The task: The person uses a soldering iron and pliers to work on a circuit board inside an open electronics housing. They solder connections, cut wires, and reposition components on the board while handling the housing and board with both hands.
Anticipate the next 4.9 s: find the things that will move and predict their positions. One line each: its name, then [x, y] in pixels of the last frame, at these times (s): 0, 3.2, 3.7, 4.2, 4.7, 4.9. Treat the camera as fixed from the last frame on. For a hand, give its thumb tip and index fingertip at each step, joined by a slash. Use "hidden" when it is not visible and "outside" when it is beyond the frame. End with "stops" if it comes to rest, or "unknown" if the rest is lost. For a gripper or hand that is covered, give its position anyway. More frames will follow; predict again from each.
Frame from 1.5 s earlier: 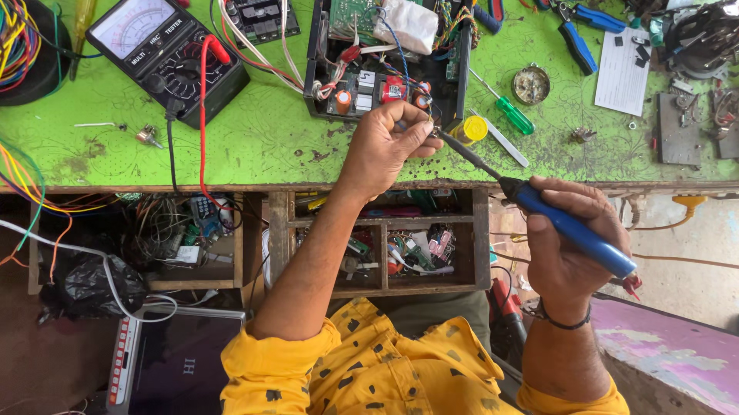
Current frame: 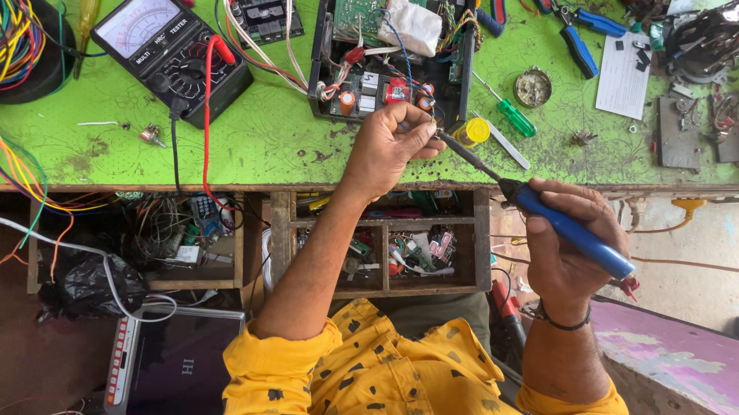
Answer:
blue soldering iron: [554, 220] hidden hidden hidden outside outside
open black electronics housing: [393, 55] [393, 55] [393, 55] outside hidden hidden
metal tweezers: [505, 144] [505, 144] [505, 144] [505, 144] outside outside
small potentiometer with wires: [435, 130] [644, 48] [645, 72] stops
right hand: [531, 218]/[547, 209] outside unknown

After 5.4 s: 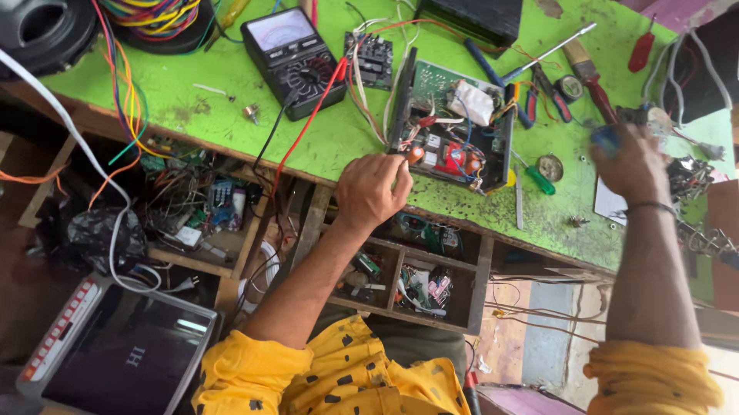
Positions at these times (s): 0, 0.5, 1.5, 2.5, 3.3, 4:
blue-handled cutting pliers: [605, 138] [468, 202] [414, 155] [407, 157] [406, 165] [401, 174]
open black electronics housing: [455, 124] [400, 140] [167, 153] [125, 151] [118, 165] [108, 163]
left hand: [402, 160]/[396, 160] [377, 166]/[389, 156] [256, 171]/[268, 170] [233, 171]/[245, 165] [229, 182]/[241, 174] [225, 185]/[234, 171]
right hand: [588, 145]/[611, 119] [427, 224]/[430, 181] [247, 205]/[248, 168] [218, 206]/[224, 171] [209, 221]/[219, 181] [207, 225]/[195, 182]

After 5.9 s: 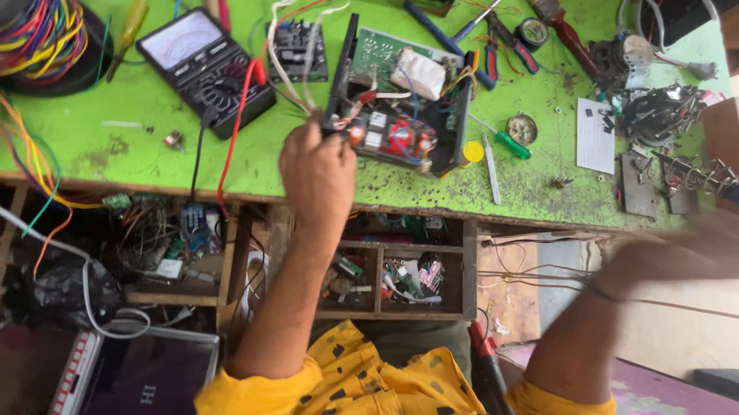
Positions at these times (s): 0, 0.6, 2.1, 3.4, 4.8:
blue-handled cutting pliers: hidden [569, 103] [294, 144] [295, 118] [291, 135]
open black electronics housing: [400, 98] [434, 55] [306, 83] [307, 83] [309, 91]
left hand: [348, 145]/[339, 138] [386, 88]/[376, 81] [308, 168]/[272, 109] stops
right hand: [721, 225]/outside [555, 115]/[597, 102] [299, 162]/[298, 124] [318, 155]/[298, 139] [313, 157]/[307, 143]

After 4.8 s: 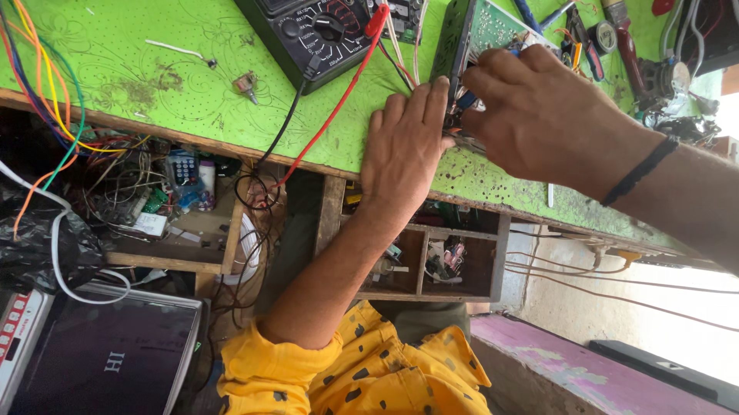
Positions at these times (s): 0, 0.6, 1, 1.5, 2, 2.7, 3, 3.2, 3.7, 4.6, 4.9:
blue-handled cutting pliers: [465, 110] [473, 114] [471, 116] [486, 121] [585, 178] [542, 189] [533, 188] stops
open black electronics housing: [497, 63] [494, 67] [495, 72] [508, 73] [511, 118] [491, 139] [487, 138] stops
left hand: [451, 146]/[438, 76] [450, 149]/[441, 81] [451, 150]/[439, 84] [446, 149]/[438, 90] [446, 169]/[444, 144] [434, 182]/[434, 168] [429, 183]/[432, 167] [425, 180]/[421, 171] stops
right hand: [493, 140]/[482, 122] [489, 149]/[481, 122] [486, 143]/[478, 120] [503, 144]/[481, 127] [562, 185]/[579, 184] [524, 203]/[539, 201] [516, 203]/[530, 200] stops

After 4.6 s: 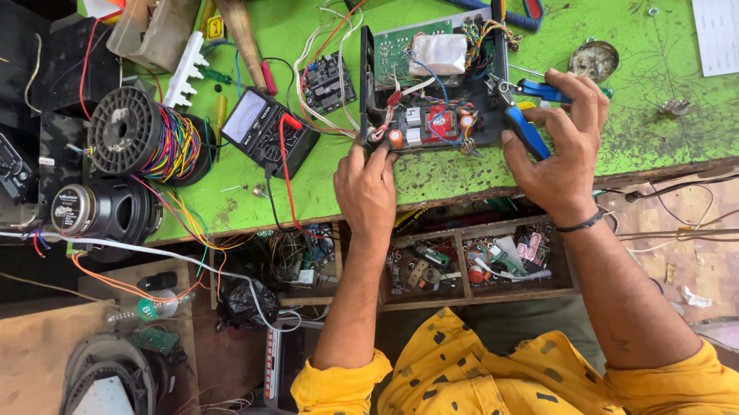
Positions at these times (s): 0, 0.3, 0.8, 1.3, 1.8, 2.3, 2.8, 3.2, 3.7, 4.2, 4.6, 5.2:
blue-handled cutting pliers: [527, 106] [527, 106] [531, 107] [535, 104] [546, 87] [553, 80] [550, 83] [551, 82] [563, 87] stops
open black electronics housing: [434, 83] [434, 83] [437, 82] [438, 82] [440, 69] [446, 63] [442, 67] [444, 65] [449, 70] [451, 74] [452, 73] [455, 66]
left hand: [392, 161]/[383, 146] [392, 158]/[383, 146] [394, 160]/[385, 142] [391, 151]/[387, 139] [398, 135]/[385, 130] [402, 142]/[390, 128] [391, 139]/[389, 123] [395, 137]/[388, 129] [398, 139]/[389, 130] [400, 140]/[390, 133] [402, 138]/[392, 131] [386, 141]/[376, 139]
right hand: [511, 134]/[528, 123] [512, 134]/[527, 124] [516, 135]/[531, 123] [519, 131]/[535, 118] [527, 112]/[543, 94] [533, 110]/[551, 98] [532, 114]/[547, 101] [535, 112]/[548, 100] [546, 116]/[559, 105] stops

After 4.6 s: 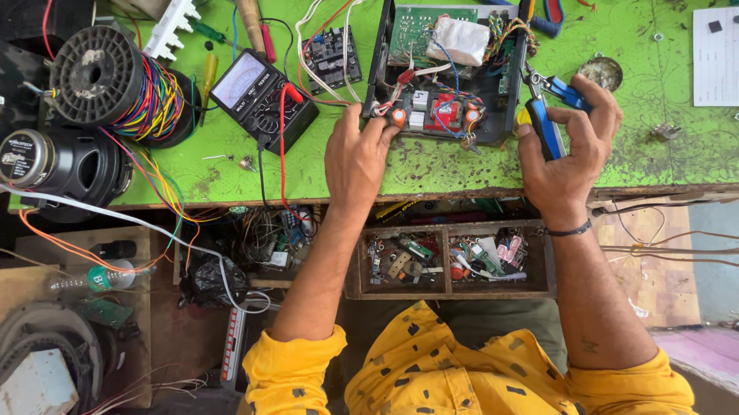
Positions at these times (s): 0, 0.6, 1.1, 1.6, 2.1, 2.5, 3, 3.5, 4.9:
blue-handled cutting pliers: [551, 104] [552, 103] [581, 84] [513, 24] [473, 38] [468, 36] [445, 24] [408, 48] hidden
open black electronics housing: [447, 71] [451, 66] [451, 66] [438, 19] [425, 29] [418, 42] [407, 69] [393, 76] [399, 75]
small circuit board with red module and orange capacitors: [434, 113] [434, 113] [434, 113] [432, 64] [415, 77] [410, 86] [396, 104] hidden [393, 114]
left hand: [391, 130]/[382, 121] [375, 130]/[366, 127] [378, 128]/[356, 107] [458, 93]/[448, 76] [453, 92]/[434, 75] [441, 110]/[439, 73] [438, 132]/[428, 109] [428, 147]/[416, 124] [420, 102]/[408, 93]
right hand: [530, 131]/[543, 122] [530, 128]/[545, 120] [555, 106]/[575, 104] [529, 43]/[527, 18] [498, 39]/[485, 11] [486, 59]/[473, 37] [468, 80]/[466, 66] [442, 99]/[451, 81] [473, 70]/[421, 44]

